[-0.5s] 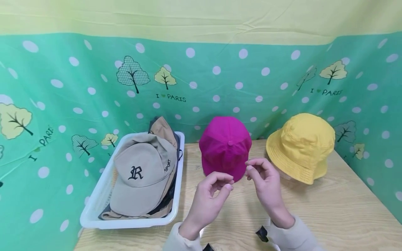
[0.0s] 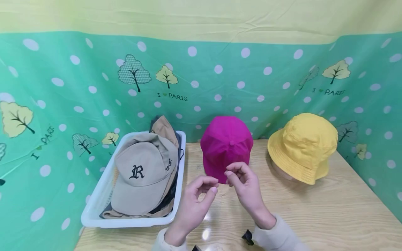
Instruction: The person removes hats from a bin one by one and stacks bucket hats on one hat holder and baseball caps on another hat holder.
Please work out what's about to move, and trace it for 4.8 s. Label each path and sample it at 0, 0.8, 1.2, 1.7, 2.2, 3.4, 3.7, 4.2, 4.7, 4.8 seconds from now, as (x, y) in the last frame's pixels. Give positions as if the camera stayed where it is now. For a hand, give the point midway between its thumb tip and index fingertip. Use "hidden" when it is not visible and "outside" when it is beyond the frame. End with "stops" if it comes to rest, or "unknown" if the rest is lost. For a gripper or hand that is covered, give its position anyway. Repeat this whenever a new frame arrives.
gray baseball cap with black R logo: (145, 169) (145, 169) (145, 169) (145, 169) (151, 155) (152, 157) (147, 154) (154, 154) (162, 149) (162, 150)
left hand: (216, 186) (185, 182) (174, 175) (161, 161) (157, 162) (150, 161) (142, 161) (150, 161) (159, 162) (160, 162)
right hand: (226, 172) (198, 179) (188, 181) (181, 182) (177, 185) (175, 190) (175, 191) (170, 190) stops

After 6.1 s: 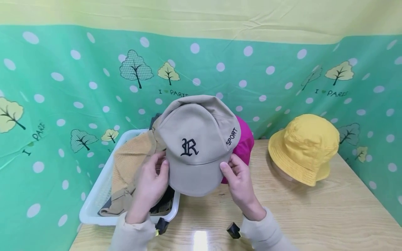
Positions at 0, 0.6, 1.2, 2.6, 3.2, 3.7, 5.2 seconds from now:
gray baseball cap with black R logo: (198, 143) (216, 140) (227, 138) (232, 139) (230, 142) (227, 146) (226, 148)
left hand: (163, 158) (183, 156) (198, 156) (207, 154) (206, 158) (205, 164) (204, 170)
right hand: (219, 165) (240, 155) (252, 149) (257, 146) (253, 149) (250, 153) (247, 159)

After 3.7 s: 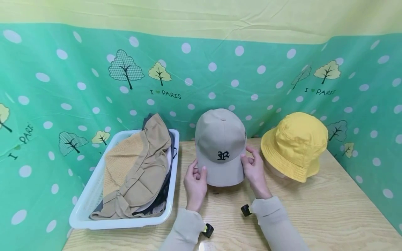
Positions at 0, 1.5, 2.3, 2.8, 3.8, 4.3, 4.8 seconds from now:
left hand: (199, 164) (198, 170) (210, 167) (205, 168) (176, 169) (164, 164) (161, 157)
right hand: (242, 152) (240, 158) (238, 154) (223, 161) (191, 174) (181, 180) (174, 182)

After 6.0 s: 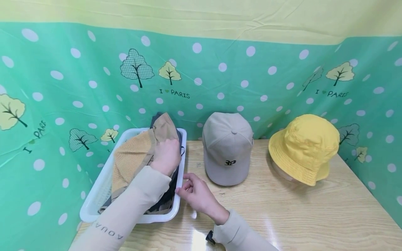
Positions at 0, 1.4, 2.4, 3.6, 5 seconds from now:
tan sun hat with woven crown: (141, 161) (140, 153) (157, 159) (187, 150) (186, 149)
left hand: (172, 151) (167, 151) (146, 131) (158, 145) (167, 170)
right hand: (176, 185) (162, 172) (187, 161) (227, 158) (215, 172)

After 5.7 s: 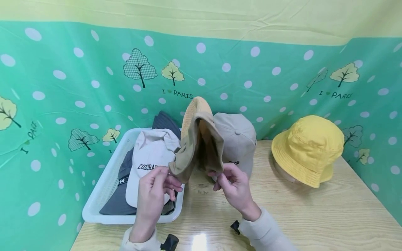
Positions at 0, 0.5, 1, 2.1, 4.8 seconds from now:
tan sun hat with woven crown: (199, 142) (202, 145) (220, 167) (226, 164) (331, 134)
left hand: (168, 172) (177, 179) (188, 185) (193, 176) (286, 145)
right hand: (216, 173) (215, 172) (225, 168) (235, 166) (347, 140)

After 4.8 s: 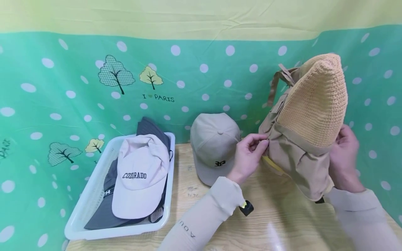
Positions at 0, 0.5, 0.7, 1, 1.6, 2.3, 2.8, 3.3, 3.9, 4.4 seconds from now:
tan sun hat with woven crown: (306, 125) (313, 117) (309, 116) (304, 123) (296, 140) (291, 148) stops
left hand: (267, 141) (273, 130) (272, 130) (269, 135) (262, 147) (252, 156) (254, 157) (255, 163) (253, 173) (241, 175)

